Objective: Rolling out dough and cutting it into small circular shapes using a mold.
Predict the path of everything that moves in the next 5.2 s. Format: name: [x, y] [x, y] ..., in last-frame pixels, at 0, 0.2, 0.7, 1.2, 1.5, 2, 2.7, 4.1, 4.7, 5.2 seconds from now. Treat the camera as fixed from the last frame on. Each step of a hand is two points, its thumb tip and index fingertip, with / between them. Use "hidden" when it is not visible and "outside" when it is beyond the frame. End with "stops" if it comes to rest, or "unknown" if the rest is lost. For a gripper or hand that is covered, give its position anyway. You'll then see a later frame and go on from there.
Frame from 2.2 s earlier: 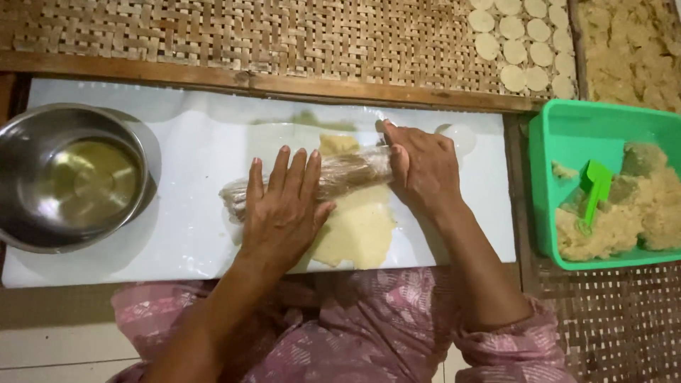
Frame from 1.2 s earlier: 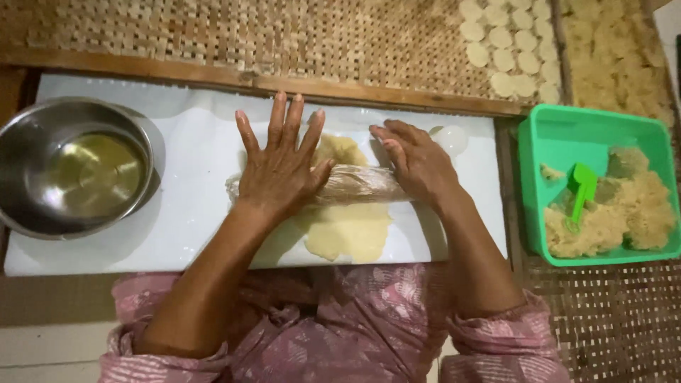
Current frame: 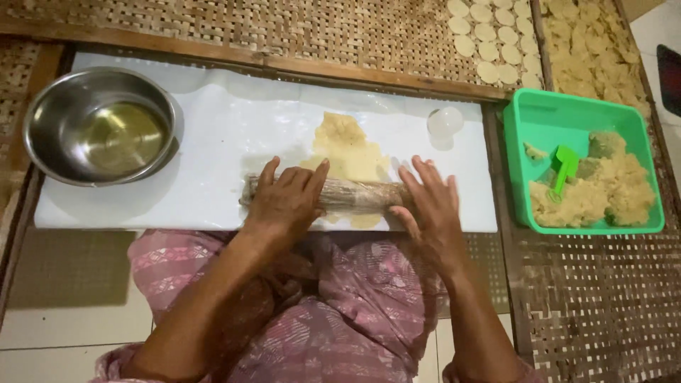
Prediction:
plastic-wrapped wooden rolling pin: [346, 196] [345, 168] [330, 156] [322, 156] [321, 156] [318, 155] [315, 160] [332, 202] [344, 167] [347, 203]
left hand: [321, 213]/[324, 160] [319, 193]/[319, 137] [304, 187]/[294, 120] [296, 188]/[285, 121] [296, 186]/[284, 120] [293, 187]/[280, 121] [289, 190]/[276, 126] [318, 197]/[299, 156] [317, 195]/[318, 134] [344, 219]/[327, 157]
right hand: [394, 212]/[401, 172] [394, 217]/[388, 216] [375, 204]/[374, 197] [370, 196]/[372, 192] [333, 222]/[337, 210] [332, 195]/[331, 192] [394, 172]/[387, 164] [382, 184]/[382, 153] [399, 198]/[396, 147] [386, 211]/[394, 178]

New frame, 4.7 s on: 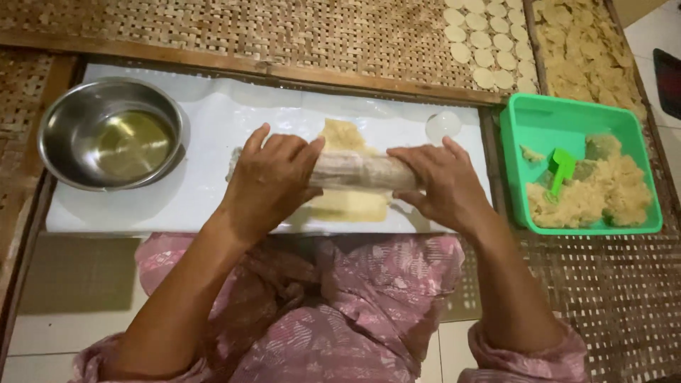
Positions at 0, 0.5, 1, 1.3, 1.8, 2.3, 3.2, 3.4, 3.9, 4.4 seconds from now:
plastic-wrapped wooden rolling pin: [345, 170] [348, 205] [358, 151] [355, 171] [352, 198] [347, 178] [323, 153] [322, 138] [328, 177] [336, 143]
left hand: [320, 196]/[320, 140] [345, 220]/[329, 162] [347, 121]/[340, 81] [345, 158]/[331, 121] [339, 203]/[325, 159] [320, 208]/[319, 148] [303, 138]/[288, 95] [297, 109]/[287, 64] [304, 169]/[290, 130] [318, 137]/[301, 96]
right hand: [396, 198]/[391, 151] [385, 211]/[391, 182] [398, 121]/[394, 108] [396, 153]/[392, 133] [397, 193]/[403, 166] [394, 204]/[392, 160] [365, 129]/[357, 105] [365, 113]/[357, 90] [359, 177]/[365, 139] [372, 179]/[376, 134]

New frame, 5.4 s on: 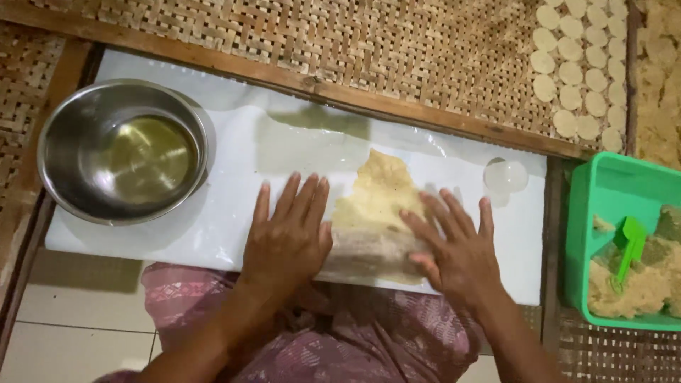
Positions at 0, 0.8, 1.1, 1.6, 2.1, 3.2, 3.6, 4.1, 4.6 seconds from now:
plastic-wrapped wooden rolling pin: [367, 250] [380, 379] outside [398, 231] [410, 141] [352, 324] [370, 373] [382, 284] [390, 288]
left hand: [326, 227]/[321, 182] [339, 264]/[328, 219] [323, 305]/[332, 254] [364, 215]/[354, 151] [372, 126]/[381, 67] [328, 268]/[314, 220] [308, 297]/[313, 248] [341, 229]/[324, 184] [337, 263]/[339, 221]
right hand: [409, 255]/[404, 214] [410, 300]/[421, 248] [412, 315]/[422, 274] [422, 221]/[434, 182] [444, 152]/[450, 113] [408, 263]/[410, 230] [405, 308]/[412, 269] [424, 209]/[420, 182] [425, 271]/[443, 230]

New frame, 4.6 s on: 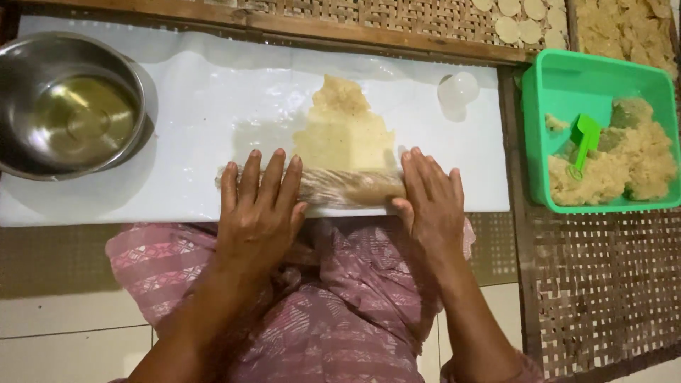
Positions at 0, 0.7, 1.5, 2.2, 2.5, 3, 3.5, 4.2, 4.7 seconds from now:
plastic-wrapped wooden rolling pin: [338, 188] [343, 228] [517, 169] [510, 150] stops
small translucent plastic cup mold: [459, 89] [459, 89] [459, 89] [466, 102] [431, 115] [377, 135] stops
left hand: [303, 205]/[295, 160] [300, 209]/[301, 166] [261, 90]/[274, 42] [272, 84]/[281, 39] [273, 93]/[284, 50] [273, 106]/[282, 59] [277, 107]/[284, 63] [277, 113]/[286, 73] [279, 115]/[288, 75]
right hand: [394, 199]/[405, 157] [382, 240]/[390, 195] [501, 209]/[544, 175] [462, 119]/[464, 81] [424, 132]/[420, 96] [380, 154]/[363, 115] stops

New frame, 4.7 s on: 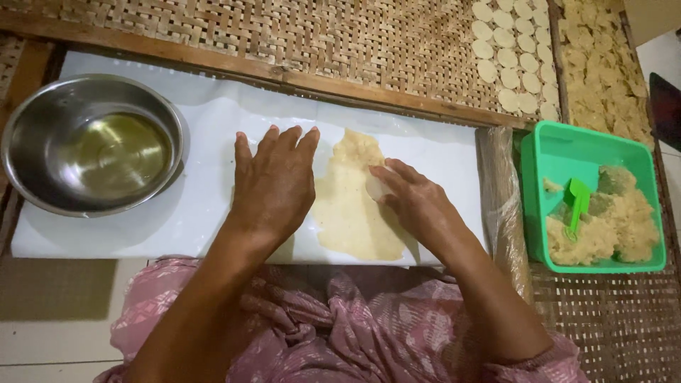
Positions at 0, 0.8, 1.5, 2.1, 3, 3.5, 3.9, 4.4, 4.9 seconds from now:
small translucent plastic cup mold: [380, 185] [396, 180] [384, 181] [402, 169] [348, 178] stops
left hand: [300, 165]/[310, 131] [295, 162]/[308, 127] [298, 167]/[307, 131] [296, 166]/[305, 131] [282, 170]/[290, 133] [294, 167]/[301, 134] [293, 173]/[297, 139] [280, 203]/[285, 202] [279, 203]/[286, 202]
right hand: [385, 200]/[374, 168] [399, 198]/[389, 162] [387, 202]/[373, 167] [409, 186]/[395, 156] [358, 196]/[342, 161] stops

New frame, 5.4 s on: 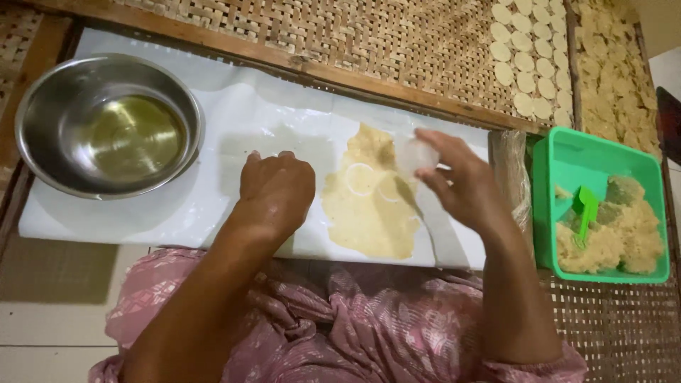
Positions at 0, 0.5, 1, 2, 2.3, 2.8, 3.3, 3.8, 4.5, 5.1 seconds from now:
small translucent plastic cup mold: [417, 156] [353, 196] [337, 201] [338, 201] [365, 189] [380, 208] [342, 205] [338, 202] [354, 197] [376, 211]
right hand: [418, 172]/[421, 130] [358, 220]/[341, 180] [345, 224]/[326, 188] [343, 224]/[328, 188] [359, 212]/[343, 175] [381, 230]/[370, 192] [351, 228]/[332, 190] [345, 225]/[325, 189] [356, 220]/[336, 183] [379, 235]/[366, 196]

